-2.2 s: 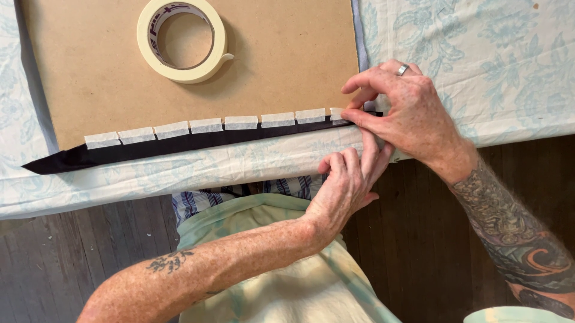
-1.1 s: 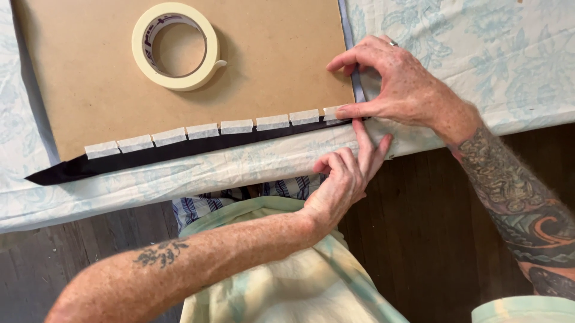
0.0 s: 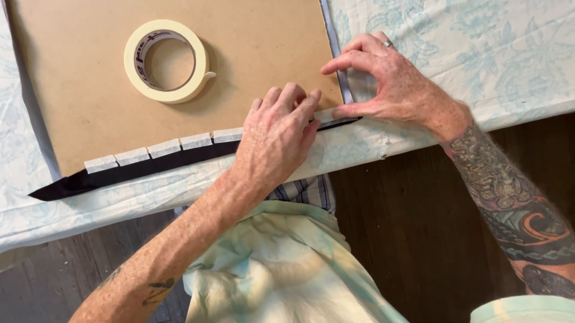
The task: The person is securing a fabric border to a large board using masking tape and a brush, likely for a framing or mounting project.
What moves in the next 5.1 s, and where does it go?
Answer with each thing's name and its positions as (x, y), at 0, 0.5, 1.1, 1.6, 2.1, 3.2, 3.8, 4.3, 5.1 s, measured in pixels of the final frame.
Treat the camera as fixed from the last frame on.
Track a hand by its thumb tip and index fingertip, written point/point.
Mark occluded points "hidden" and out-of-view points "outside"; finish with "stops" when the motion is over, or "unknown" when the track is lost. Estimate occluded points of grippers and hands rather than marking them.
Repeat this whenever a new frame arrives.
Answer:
left hand: (314, 124)/(316, 93) (323, 112)/(319, 115) (323, 107)/(324, 98) (320, 108)/(317, 114) (325, 115)/(315, 120) (320, 111)/(311, 118) (320, 113)/(312, 113) (322, 119)/(314, 113) (321, 129)/(306, 88)
right hand: (335, 114)/(324, 74) (339, 109)/(329, 85) (344, 112)/(349, 108) (343, 114)/(332, 91) (334, 116)/(352, 117) (334, 115)/(351, 114) (334, 115)/(350, 116) (334, 118)/(354, 119) (346, 120)/(361, 104)

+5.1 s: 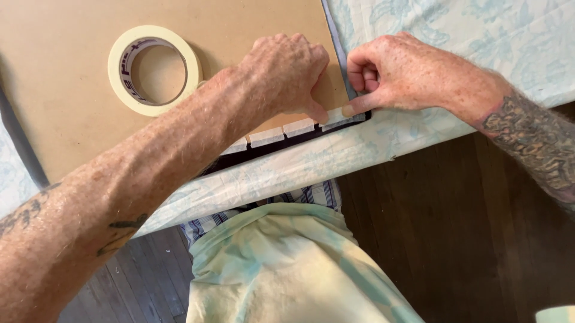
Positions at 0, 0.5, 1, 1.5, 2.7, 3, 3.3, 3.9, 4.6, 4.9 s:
roll of masking tape: (155, 71) (155, 71) (155, 71) (155, 71) (155, 71) (155, 71) (153, 60) (183, 60) (178, 28) (197, 30)
short piece of masking tape: hidden hidden hidden hidden hidden hidden hidden (244, 81) (237, 114) (251, 149)
left hand: (325, 125)/(306, 80) (329, 162)/(324, 115) (336, 164)/(325, 111) (336, 165)/(327, 112) (355, 177)/(335, 113) (268, 194)/(249, 163) (155, 124)/(148, 102) (223, 94)/(225, 89) (225, 52)/(229, 40) (253, 64)/outside
right hand: (352, 114)/(368, 96) (348, 106)/(370, 90) (358, 121)/(342, 94) (383, 114)/(356, 92) (359, 116)/(334, 101) (335, 98)/(326, 90) (215, 104)/(205, 54) (242, 87)/(233, 65) (229, 117)/(236, 108) (247, 162)/(245, 138)

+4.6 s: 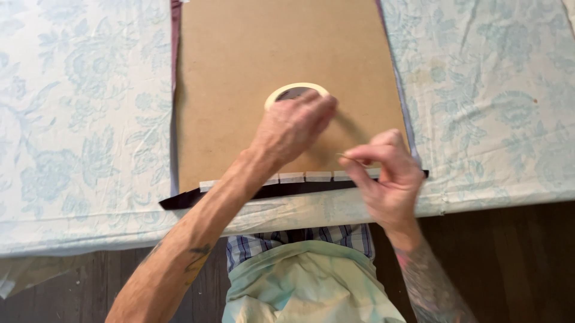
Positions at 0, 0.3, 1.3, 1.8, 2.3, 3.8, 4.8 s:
roll of masking tape: (297, 100) (304, 105) (303, 115) stops
black fabric border: (295, 188) (295, 188) (280, 194) (225, 199) (236, 199) (285, 197) (259, 199)
short piece of masking tape: (346, 157) (348, 182) (234, 199) (177, 192) (180, 191) (178, 184) (177, 187)
left hand: (330, 120)/(334, 114) (340, 131)/(339, 87) (166, 211)/(169, 194) (168, 204)/(169, 203) (172, 198)/(170, 200) (166, 200)/(172, 195) (174, 202)/(173, 197)
right hand: (340, 158)/(346, 154) (341, 191)/(347, 173) (242, 214)/(231, 190) (181, 198)/(182, 192) (182, 188)/(188, 192) (181, 185)/(182, 180) (184, 191)/(182, 184)

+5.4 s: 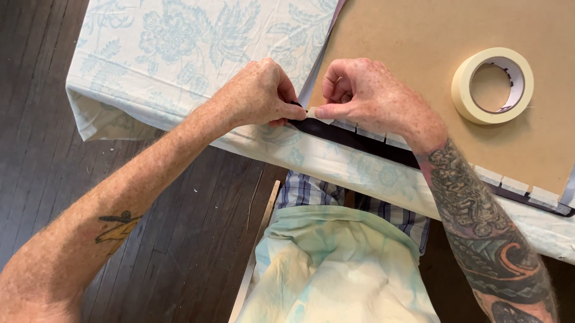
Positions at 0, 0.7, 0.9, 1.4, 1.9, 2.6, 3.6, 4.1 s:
black fabric border: (409, 157) (404, 158) (402, 157) (376, 149) (451, 172) (441, 166) (461, 176) (408, 158)
right hand: (312, 113)/(329, 104) (313, 113)/(329, 106) (313, 113)/(330, 106) (307, 113)/(325, 106) (306, 112)/(322, 99) (312, 107)/(321, 97) (324, 117)/(323, 100) (333, 109)/(327, 93)

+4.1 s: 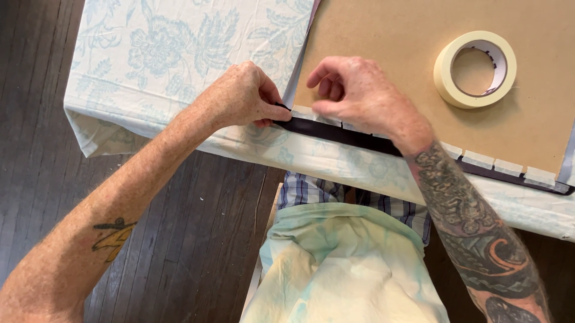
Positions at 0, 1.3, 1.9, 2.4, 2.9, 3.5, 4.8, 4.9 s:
black fabric border: (394, 149) (456, 163) (387, 149) (383, 151) (381, 150) (384, 151) (446, 164) (447, 165)
left hand: (288, 117)/(279, 120) (292, 116)/(290, 113) (294, 113)/(290, 113) (293, 114)/(284, 112) (292, 111)/(284, 111) (292, 109)/(283, 110) (289, 119)/(289, 116) (288, 118)/(288, 116)
right hand: (317, 107)/(310, 92) (307, 113)/(313, 116) (308, 118)/(312, 117) (303, 118)/(314, 116) (303, 120)/(313, 116) (305, 113)/(316, 116) (298, 118)/(312, 114) (298, 118)/(312, 114)

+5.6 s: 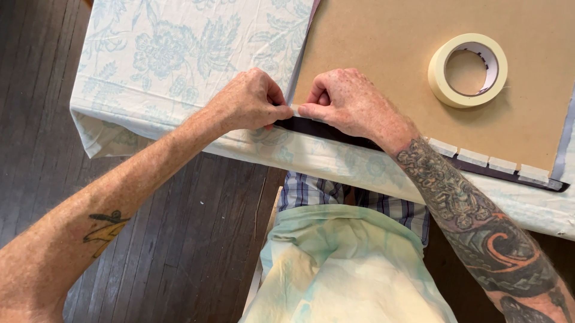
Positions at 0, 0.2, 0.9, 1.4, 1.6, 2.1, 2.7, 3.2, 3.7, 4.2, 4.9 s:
black fabric border: (373, 145) (373, 144) (379, 144) (398, 149) (398, 149) (341, 137) (383, 155) stops
left hand: (285, 116)/(286, 119) (285, 116)/(286, 120) (288, 113)/(280, 115) (287, 114)/(280, 114) (285, 114)/(280, 115) (288, 107)/(274, 106) (307, 127)/(296, 129) (312, 142)/(298, 121) (314, 141)/(298, 118) (312, 143)/(302, 121) (316, 144)/(307, 119)
right hand: (301, 112)/(311, 110) (300, 112)/(311, 110) (299, 114)/(319, 93) (317, 115)/(321, 97) (310, 117)/(319, 99) (320, 122)/(311, 113) (318, 107)/(288, 85) (292, 111)/(290, 104) (297, 111)/(291, 99) (332, 109)/(330, 110) (341, 125)/(333, 123)

